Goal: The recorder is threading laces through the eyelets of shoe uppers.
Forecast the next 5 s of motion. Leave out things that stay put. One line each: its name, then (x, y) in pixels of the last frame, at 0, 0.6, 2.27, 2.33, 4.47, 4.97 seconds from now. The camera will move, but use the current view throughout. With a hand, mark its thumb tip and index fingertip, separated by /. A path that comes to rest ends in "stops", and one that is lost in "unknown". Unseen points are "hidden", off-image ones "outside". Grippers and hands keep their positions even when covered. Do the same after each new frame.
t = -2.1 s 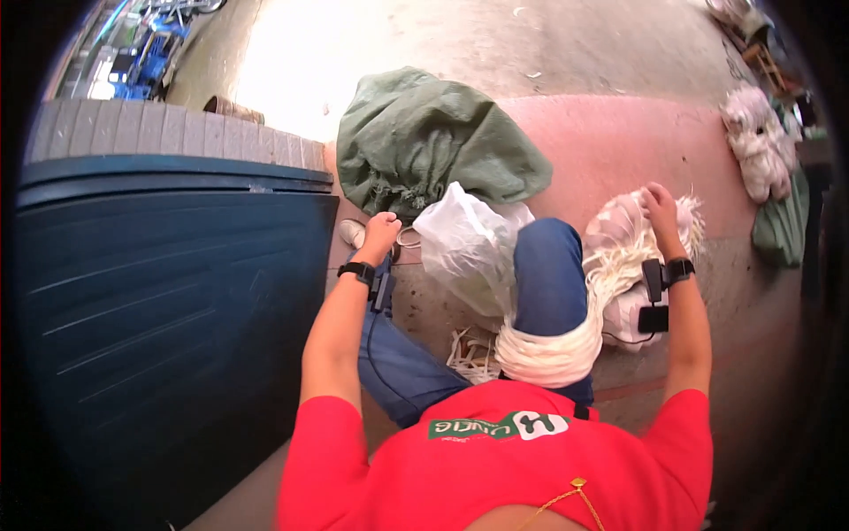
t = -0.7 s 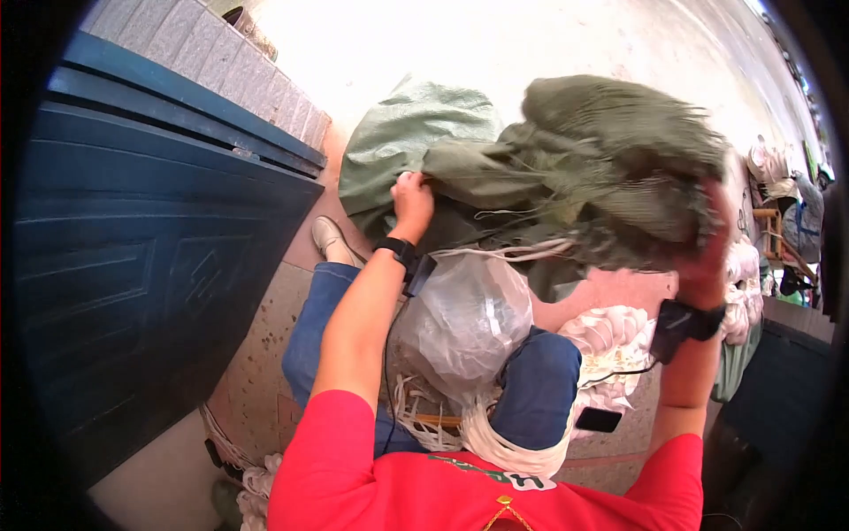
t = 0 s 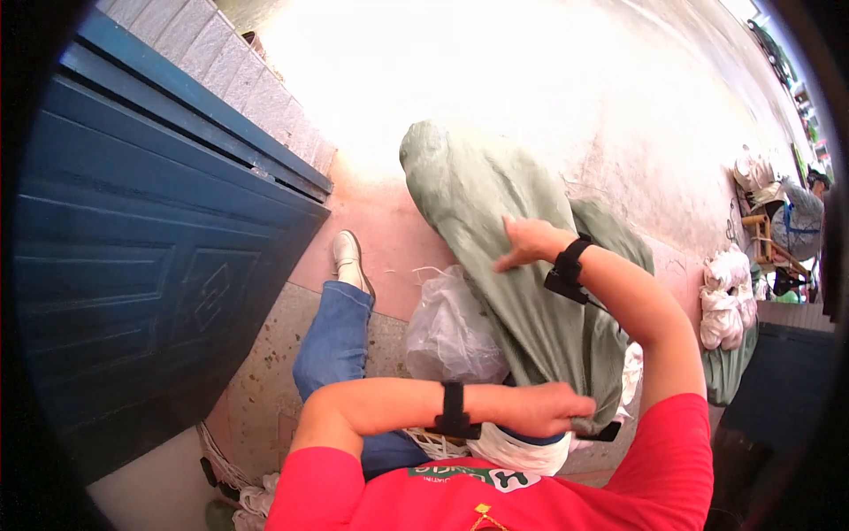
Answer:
green woven sack: (524, 265) (510, 236) (784, 286) (603, 234) (234, 470) (265, 437)
left hand: (572, 423)/(584, 417) (397, 242)/(404, 248) unknown
right hand: (495, 257)/(512, 224) (514, 205)/(532, 212) unknown

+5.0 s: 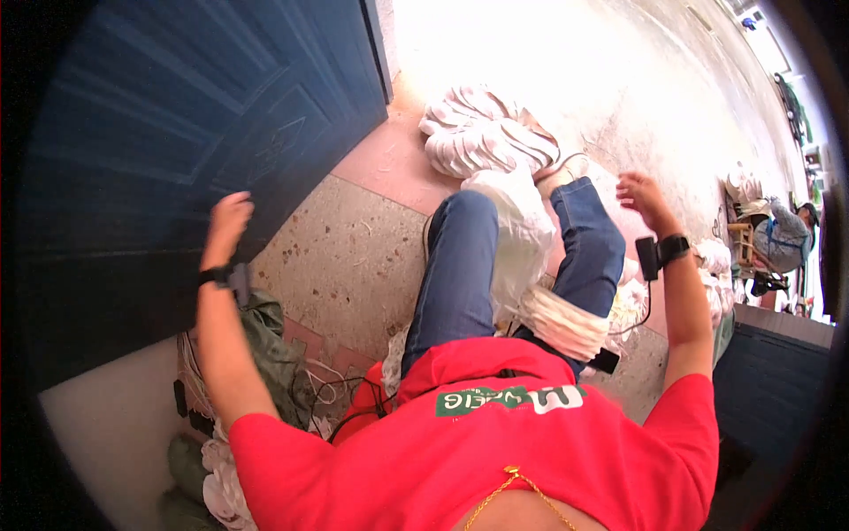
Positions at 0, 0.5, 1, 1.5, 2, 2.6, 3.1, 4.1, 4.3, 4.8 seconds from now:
tied bundle of pink-white shoe uppers: (484, 135) (484, 135) (496, 128) (518, 83) (527, 123) (503, 118) (516, 124) (554, 120) (551, 119) (542, 124)
left hand: (241, 212)/(239, 199) (435, 140)/(423, 137) (459, 142)/(457, 150) (513, 54)/(516, 58) (526, 115)/(528, 120) (517, 114)/(515, 126) (497, 126)/(488, 117) (550, 122)/(546, 135) (523, 78)/(525, 91) (507, 101)/(504, 116)
right hand: (618, 176)/(613, 174) (589, 238)/(588, 231) (589, 233)/(587, 227) (570, 172)/(579, 149) (538, 155)/(535, 140) (522, 154)/(519, 149) (522, 173)/(522, 172) (530, 143)/(532, 130) (525, 141)/(522, 138) (526, 150)/(517, 152)

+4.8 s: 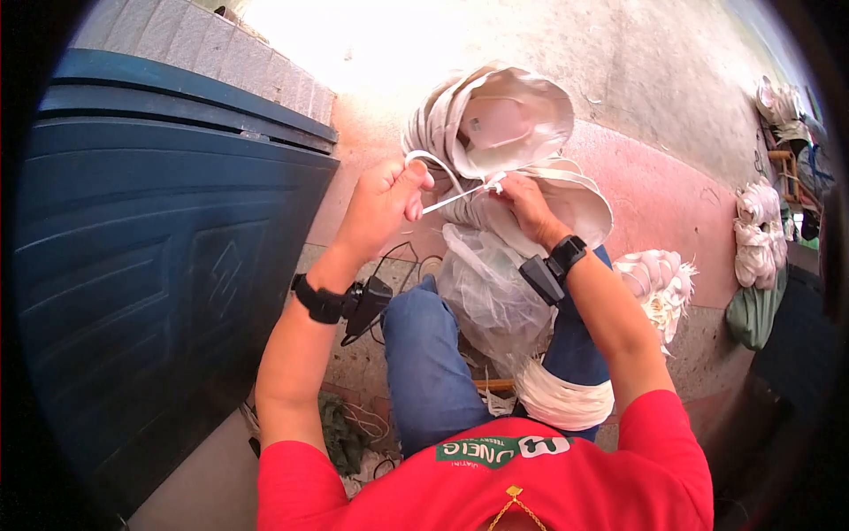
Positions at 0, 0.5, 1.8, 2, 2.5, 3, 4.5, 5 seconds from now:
tied bundle of pink-white shoe uppers: (504, 153) (460, 178) (435, 198) (440, 194) (446, 185) (455, 178) stops
left hand: (422, 162)/(429, 183) (432, 180)/(424, 185) (458, 226)/(464, 210) (465, 226)/(479, 211) (476, 213)/(469, 213) (482, 211)/(479, 210) (462, 198)/(440, 172) (462, 203)/(435, 176)
right hand: (499, 179)/(487, 185) (484, 209)/(476, 217) (483, 219)/(470, 221) (494, 225)/(481, 232) (514, 223)/(503, 220) (527, 221)/(522, 219) (458, 221)/(451, 219) (469, 189)/(460, 207)

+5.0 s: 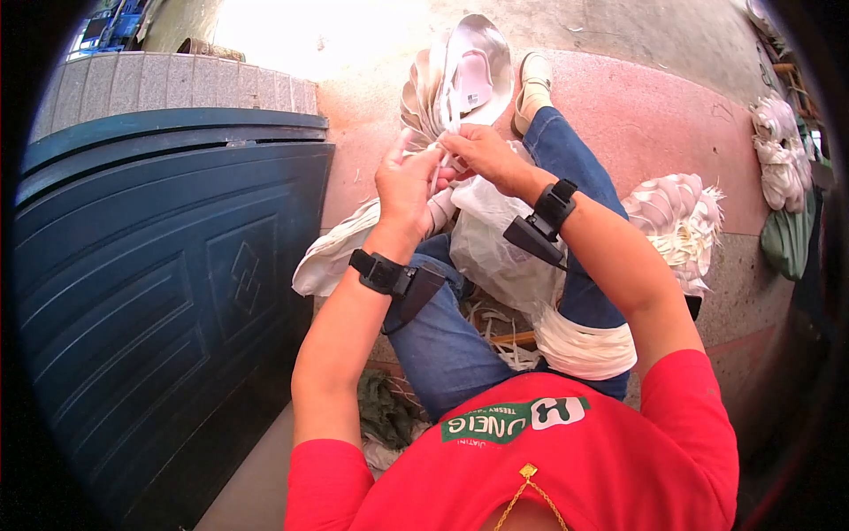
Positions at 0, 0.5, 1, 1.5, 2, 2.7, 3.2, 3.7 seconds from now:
tied bundle of pink-white shoe uppers: (431, 133) (434, 134) (434, 135) (431, 138) (434, 139) (427, 154) (430, 159) (430, 163)
left hand: (438, 153)/(411, 134) (434, 153)/(425, 141) (440, 156)/(432, 138) (456, 170)/(448, 170) (443, 168)/(452, 175) (442, 192)/(445, 192) (450, 191)/(456, 188) (447, 187)/(458, 199)
right hand: (442, 137)/(439, 158) (465, 160)/(459, 161) (449, 164)/(441, 172) (441, 152)/(447, 168) (443, 163)/(442, 160) (448, 162)/(444, 170) (451, 179)/(441, 182) (457, 171)/(457, 186)

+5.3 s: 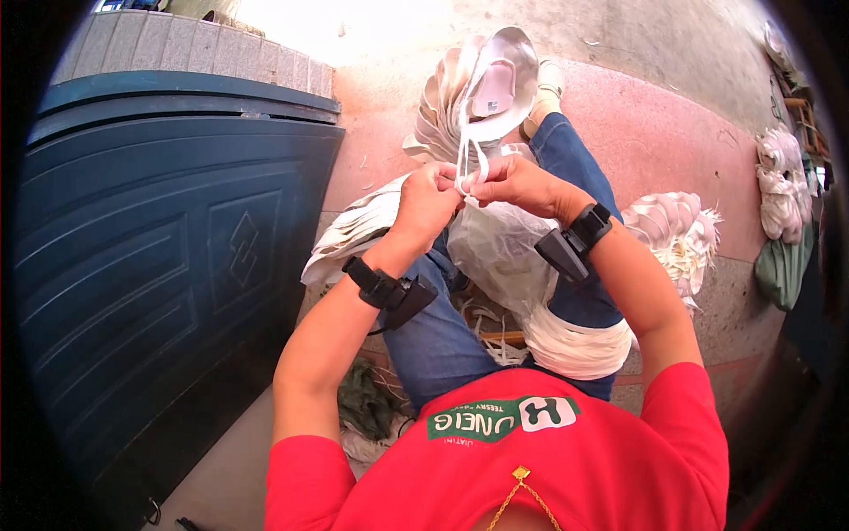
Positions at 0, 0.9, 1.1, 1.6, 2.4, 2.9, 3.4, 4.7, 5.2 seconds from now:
tied bundle of pink-white shoe uppers: (435, 153) (439, 153) (441, 159) (444, 162) (422, 178) (429, 171) (391, 161) (359, 141) (277, 226)
single pink-white shoe upper: hidden hidden hidden hidden hidden (356, 233) (420, 122) (493, 103) (530, 232)
left hand: (464, 191)/(458, 174) (443, 185)/(445, 185) (443, 195)/(445, 194) (454, 212)/(448, 198) (321, 225)/(311, 195) (316, 238)/(316, 240) (392, 102)/(406, 124) (332, 125)/(337, 144) (349, 281)/(323, 294)
right hand: (473, 182)/(465, 188) (463, 170)/(462, 173) (465, 178)/(461, 185) (484, 178)/(470, 169) (499, 196)/(485, 156) (512, 176)/(504, 129) (432, 206)/(441, 150) (526, 92)/(504, 92) (600, 211)/(564, 196)

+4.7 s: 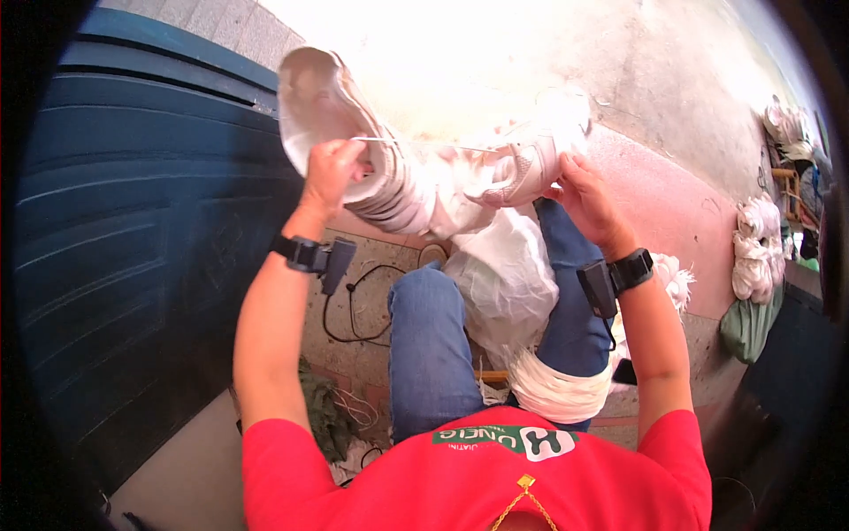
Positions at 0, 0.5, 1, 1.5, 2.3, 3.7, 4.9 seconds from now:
tied bundle of pink-white shoe uppers: (385, 166) (309, 253) (360, 300) (387, 294) stops
single pink-white shoe upper: (531, 159) (543, 287) (563, 308) (560, 307) (538, 283) (509, 300) (535, 310)
left hand: (361, 142)/(361, 164) (383, 322)/(349, 331) (469, 330)/(447, 328) (498, 312)/(495, 278) (511, 318)/(537, 296) (479, 371)/(488, 360) (484, 361)/(500, 349)
right hand: (565, 156)/(542, 151) (609, 277)/(578, 258) (590, 324)/(579, 298) (587, 340)/(570, 306) (544, 323)/(546, 307) (531, 226)/(527, 224) (556, 268)/(539, 251)

